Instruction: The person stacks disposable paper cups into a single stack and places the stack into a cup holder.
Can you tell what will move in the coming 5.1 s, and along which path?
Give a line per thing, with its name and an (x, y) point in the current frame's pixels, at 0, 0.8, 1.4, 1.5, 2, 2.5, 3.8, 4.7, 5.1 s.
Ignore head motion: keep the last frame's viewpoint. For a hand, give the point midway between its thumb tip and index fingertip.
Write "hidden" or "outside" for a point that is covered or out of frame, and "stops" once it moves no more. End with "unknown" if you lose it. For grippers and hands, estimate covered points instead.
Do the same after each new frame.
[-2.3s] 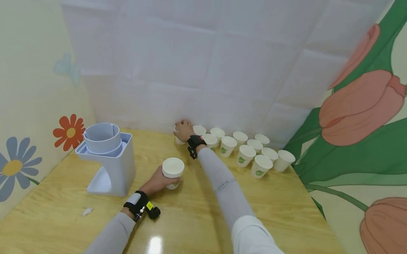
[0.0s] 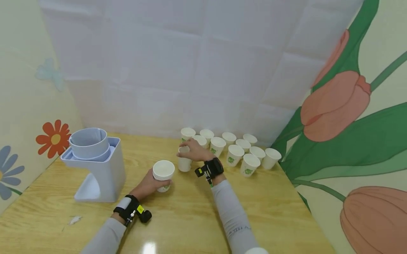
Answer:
white paper cup with green logo: (184, 159) (178, 148) (169, 157) (168, 158) (167, 162) (166, 163) (162, 168) hidden hidden
right hand: (187, 150) (183, 137) (175, 145) (174, 147) (170, 154) (166, 159) (163, 168) (180, 132) (189, 126)

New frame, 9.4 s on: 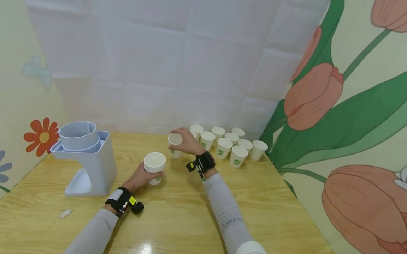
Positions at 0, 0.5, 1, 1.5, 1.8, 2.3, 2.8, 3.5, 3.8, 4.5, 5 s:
white paper cup with green logo: (176, 145) (173, 140) (169, 137) (161, 144) (161, 149) (158, 152) (157, 155) (154, 158) (154, 159) (154, 158) hidden
right hand: (178, 140) (175, 134) (173, 128) (167, 134) (164, 140) (162, 145) (159, 148) (155, 155) (155, 156) (155, 151) (184, 130)

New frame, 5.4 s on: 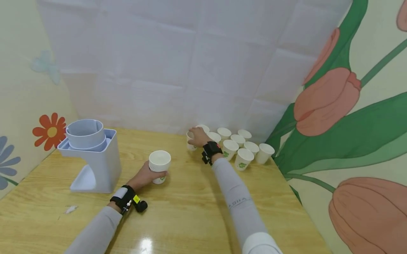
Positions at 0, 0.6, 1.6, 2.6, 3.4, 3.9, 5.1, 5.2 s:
white paper cup with green logo: (192, 140) (191, 145) (193, 161) (180, 150) (165, 165) (162, 165) (157, 169) (157, 169)
right hand: (196, 135) (196, 140) (195, 149) (190, 128) (175, 139) (166, 147) (159, 157) (159, 157)

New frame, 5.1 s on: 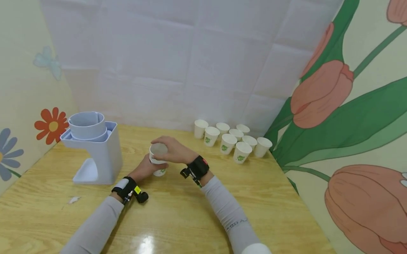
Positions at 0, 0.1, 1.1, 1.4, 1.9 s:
right hand: (159, 149) (159, 149) (168, 134) (179, 124) (196, 116)

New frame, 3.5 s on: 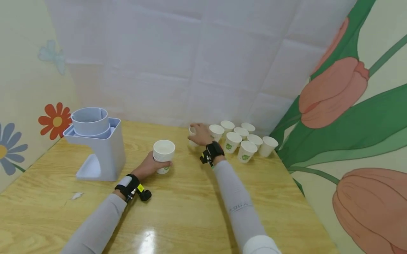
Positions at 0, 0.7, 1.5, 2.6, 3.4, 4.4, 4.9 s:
white paper cup with green logo: (194, 137) (193, 144) (192, 149) (186, 143) (175, 129) (163, 144) (162, 146)
right hand: (198, 131) (196, 142) (195, 145) (191, 137) (189, 119) (166, 139) (163, 141)

